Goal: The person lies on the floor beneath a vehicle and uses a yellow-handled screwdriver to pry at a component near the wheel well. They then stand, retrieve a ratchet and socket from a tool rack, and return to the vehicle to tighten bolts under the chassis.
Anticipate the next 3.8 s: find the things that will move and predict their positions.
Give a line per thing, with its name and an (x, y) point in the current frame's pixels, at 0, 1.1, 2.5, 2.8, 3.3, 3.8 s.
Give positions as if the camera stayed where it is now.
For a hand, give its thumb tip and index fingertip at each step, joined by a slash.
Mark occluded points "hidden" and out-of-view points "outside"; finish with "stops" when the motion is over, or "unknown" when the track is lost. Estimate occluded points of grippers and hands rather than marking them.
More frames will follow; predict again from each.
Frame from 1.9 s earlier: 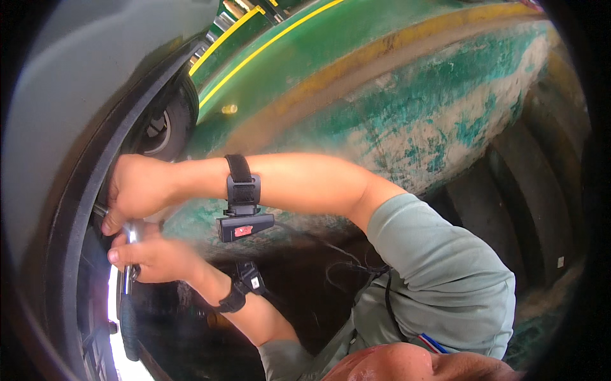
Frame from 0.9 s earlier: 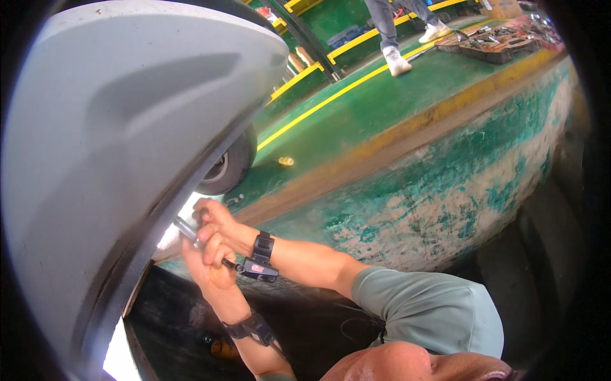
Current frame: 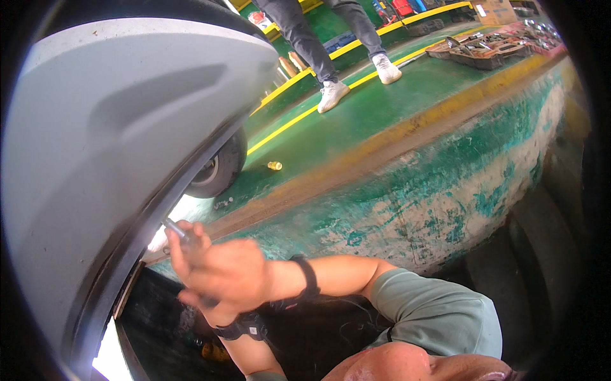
chrome ratchet with dark green handle and socket: (196, 259) (213, 223) hidden (212, 204) (180, 241) (170, 271)
left hand: (166, 230)/(185, 226) (163, 223)/(185, 221) (176, 237)/(188, 225) (208, 221)/(184, 215) (197, 238)/(174, 232) (162, 233)/(195, 222)
right hand: (192, 289)/(195, 280) (190, 232)/(196, 221) (170, 304)/(167, 296) (242, 146)/(235, 155) (170, 297)/(170, 294) (202, 220)/(211, 207)

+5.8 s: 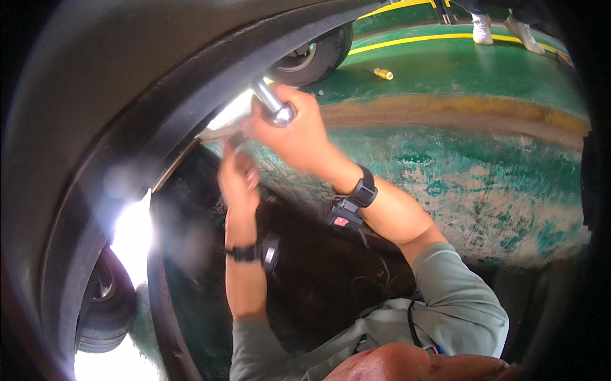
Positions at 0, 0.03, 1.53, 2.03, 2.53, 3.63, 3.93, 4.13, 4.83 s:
chrome ratchet with dark green handle and socket: (246, 131) (237, 149) hidden hidden (237, 154) (270, 121) (218, 195) stops
left hand: (228, 145)/(243, 144) (214, 162)/(225, 158) (243, 279)/(247, 276) (259, 276)/(263, 273) (267, 274)/(272, 272) (282, 266)/(284, 263) (286, 255)/(290, 253) (291, 242)/(296, 238) (249, 188)/(284, 171)
right hand: (248, 125)/(262, 116) (246, 127)/(260, 120) (256, 107)/(261, 93) (251, 114)/(259, 106) (243, 125)/(249, 119) (263, 112)/(268, 100) (248, 122)/(255, 113) (264, 110)/(273, 99) (246, 134)/(258, 129)

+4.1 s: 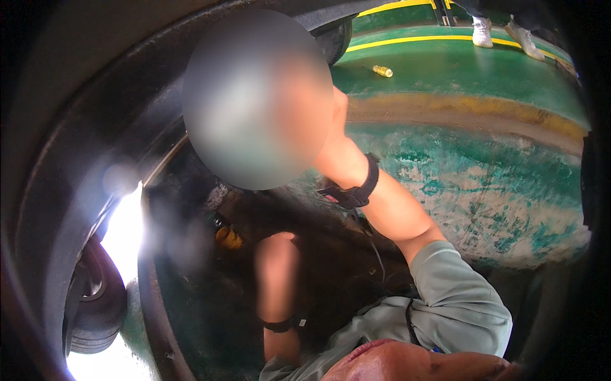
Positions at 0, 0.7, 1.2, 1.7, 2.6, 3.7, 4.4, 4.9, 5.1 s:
chrome ratchet with dark green handle and socket: (210, 191) (208, 192) (270, 124) (262, 180) (292, 234) (278, 213) (274, 194) (316, 135) (332, 90)
small slim metal spanner: hidden (289, 228) (292, 219) (296, 209) hidden (306, 230) (305, 211) (339, 154) (335, 140)
left hand: (286, 240)/(290, 236) (244, 183)/(280, 166) (217, 128)/(251, 110) (234, 168)/(267, 168) (305, 229)/(314, 244) (272, 203)/(287, 212) (263, 183)/(281, 193) (310, 124)/(319, 124) (301, 104)/(308, 96)
right hand: (263, 100)/(273, 89) (244, 124)/(257, 119) (232, 128)/(252, 117) (284, 107)/(275, 123) (334, 184)/(332, 185) (319, 126)/(320, 128) (307, 117)/(311, 118) (343, 109)/(335, 123) (359, 58)/(350, 71)

